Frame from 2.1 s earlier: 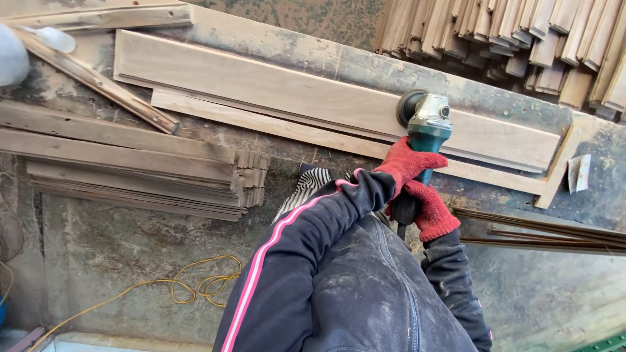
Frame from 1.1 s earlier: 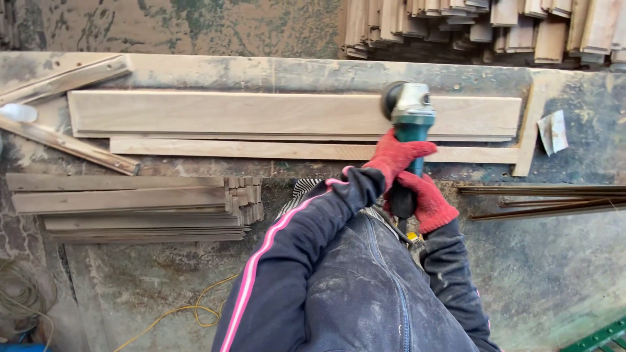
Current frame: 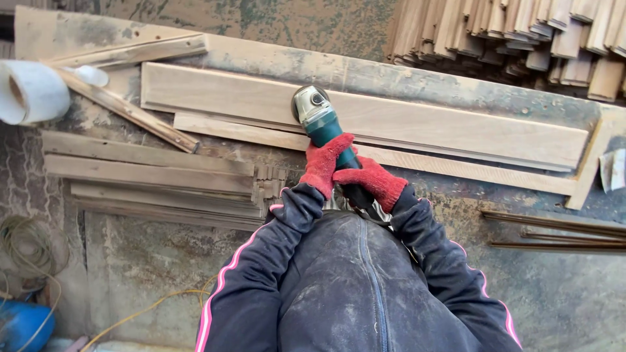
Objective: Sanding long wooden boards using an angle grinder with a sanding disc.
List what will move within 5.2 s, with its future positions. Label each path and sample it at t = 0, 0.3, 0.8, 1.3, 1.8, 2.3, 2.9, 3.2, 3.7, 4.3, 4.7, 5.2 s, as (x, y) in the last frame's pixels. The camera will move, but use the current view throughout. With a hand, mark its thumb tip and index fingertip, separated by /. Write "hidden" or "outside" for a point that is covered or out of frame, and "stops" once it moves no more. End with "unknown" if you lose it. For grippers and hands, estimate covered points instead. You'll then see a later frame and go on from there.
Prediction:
teal angle grinder with sanding disc: (326, 133) (396, 139) (540, 167) (514, 157) (520, 159) (601, 174) (598, 175) (520, 160) (550, 165) (519, 165) (554, 165) (501, 147)
left hand: (354, 139)/(338, 134) (424, 154)/(402, 144) (567, 197)/(537, 174) (547, 178)/(514, 160) (550, 178)/(517, 163) (625, 205)/(587, 181) (617, 204)/(583, 182) (554, 184)/(522, 166) (568, 193)/(537, 170) (545, 191)/(515, 170) (577, 196)/(544, 171) (522, 171)/(492, 151)
right hand: (335, 179)/(342, 173) (395, 188)/(399, 183) (510, 207)/(506, 204) (498, 205)/(492, 200) (503, 204)/(498, 200) (563, 209)/(555, 205) (564, 209)/(556, 207) (501, 206)/(496, 200) (517, 202)/(509, 197) (493, 208)/(489, 203) (519, 202)/(512, 197) (478, 190)/(473, 188)

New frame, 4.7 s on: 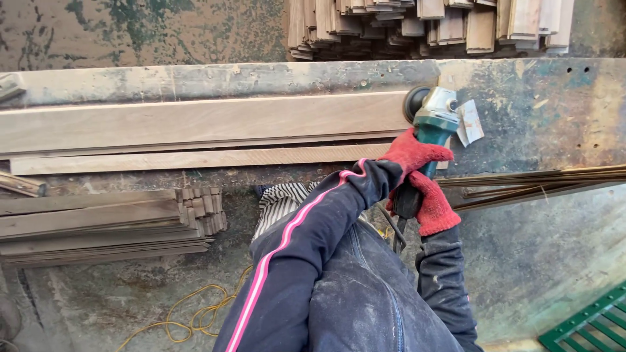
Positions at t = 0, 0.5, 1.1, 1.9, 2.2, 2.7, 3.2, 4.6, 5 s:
teal angle grinder with sanding disc: (432, 133) (373, 127) (341, 131) (368, 133) (412, 130) (393, 129) (311, 133) (472, 111) (442, 115)
left hand: (454, 160)/(431, 140) (397, 147)/(377, 131) (367, 147)/(349, 135) (398, 144)/(373, 135) (437, 151)/(416, 136) (417, 147)/(397, 134) (332, 141)/(319, 135) (499, 122)/(474, 113) (468, 126)/(444, 119)
right hand: (408, 177)/(405, 172) (356, 175)/(357, 173) (334, 179)/(339, 169) (367, 179)/(366, 170) (397, 171)/(392, 166) (383, 174)/(376, 169) (315, 181)/(319, 174) (458, 157)/(449, 151) (429, 161)/(422, 153)

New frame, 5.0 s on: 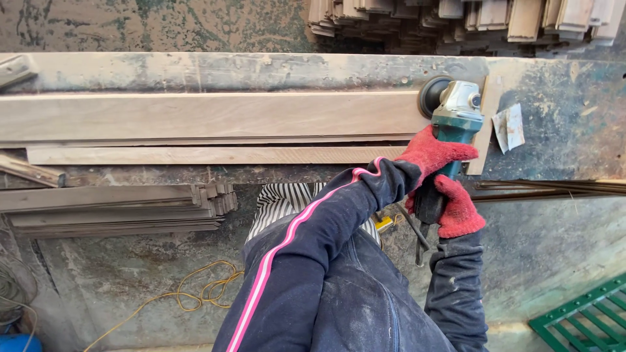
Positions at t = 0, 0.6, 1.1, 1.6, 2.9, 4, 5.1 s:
teal angle grinder with sanding disc: (454, 133) (327, 145) (251, 152) (318, 153) (449, 140) (315, 154) (449, 162)
left hand: (480, 154)/(456, 137) (349, 163)/(338, 145) (273, 159)/(267, 150) (339, 168)/(329, 153) (473, 162)/(453, 143) (334, 171)/(324, 154) (472, 185)/(454, 163)
right hand: (435, 180)/(428, 170) (322, 197)/(323, 188) (253, 204)/(261, 192) (313, 205)/(318, 197) (430, 188)/(427, 179) (303, 207)/(308, 196) (424, 205)/(420, 198)

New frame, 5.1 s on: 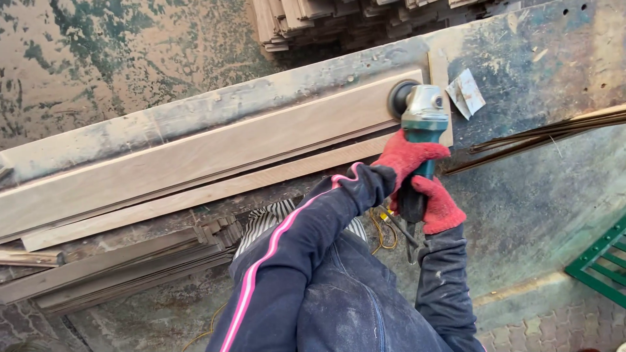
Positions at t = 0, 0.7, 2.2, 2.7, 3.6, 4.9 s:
teal angle grinder with sanding disc: (423, 134) (362, 158) (408, 157) (387, 146) (341, 140) (419, 118)
left hand: (449, 152)/(429, 134) (386, 173)/(368, 158) (433, 170)/(412, 158) (418, 159)/(395, 146) (366, 151)/(351, 139) (447, 135)/(426, 122)
right hand: (409, 183)/(405, 177) (360, 209)/(361, 199) (400, 204)/(399, 196) (385, 198)/(382, 189) (344, 190)/(343, 181) (406, 166)/(404, 162)

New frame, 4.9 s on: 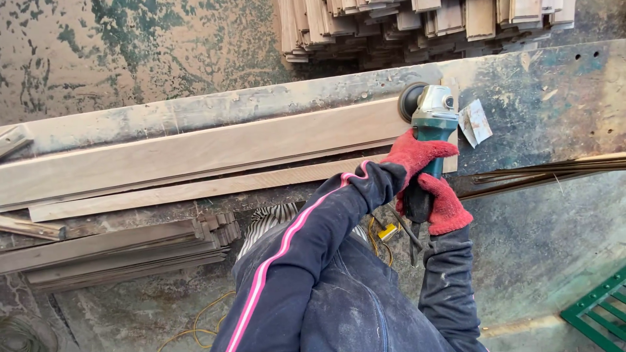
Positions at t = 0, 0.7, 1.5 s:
teal angle grinder with sanding disc: (431, 133) (330, 161) (383, 149)
left hand: (458, 153)/(438, 138) (358, 170)/(342, 162) (411, 165)/(394, 150)
right hand: (413, 179)/(412, 176) (338, 207)/(338, 196) (372, 200)/(372, 190)

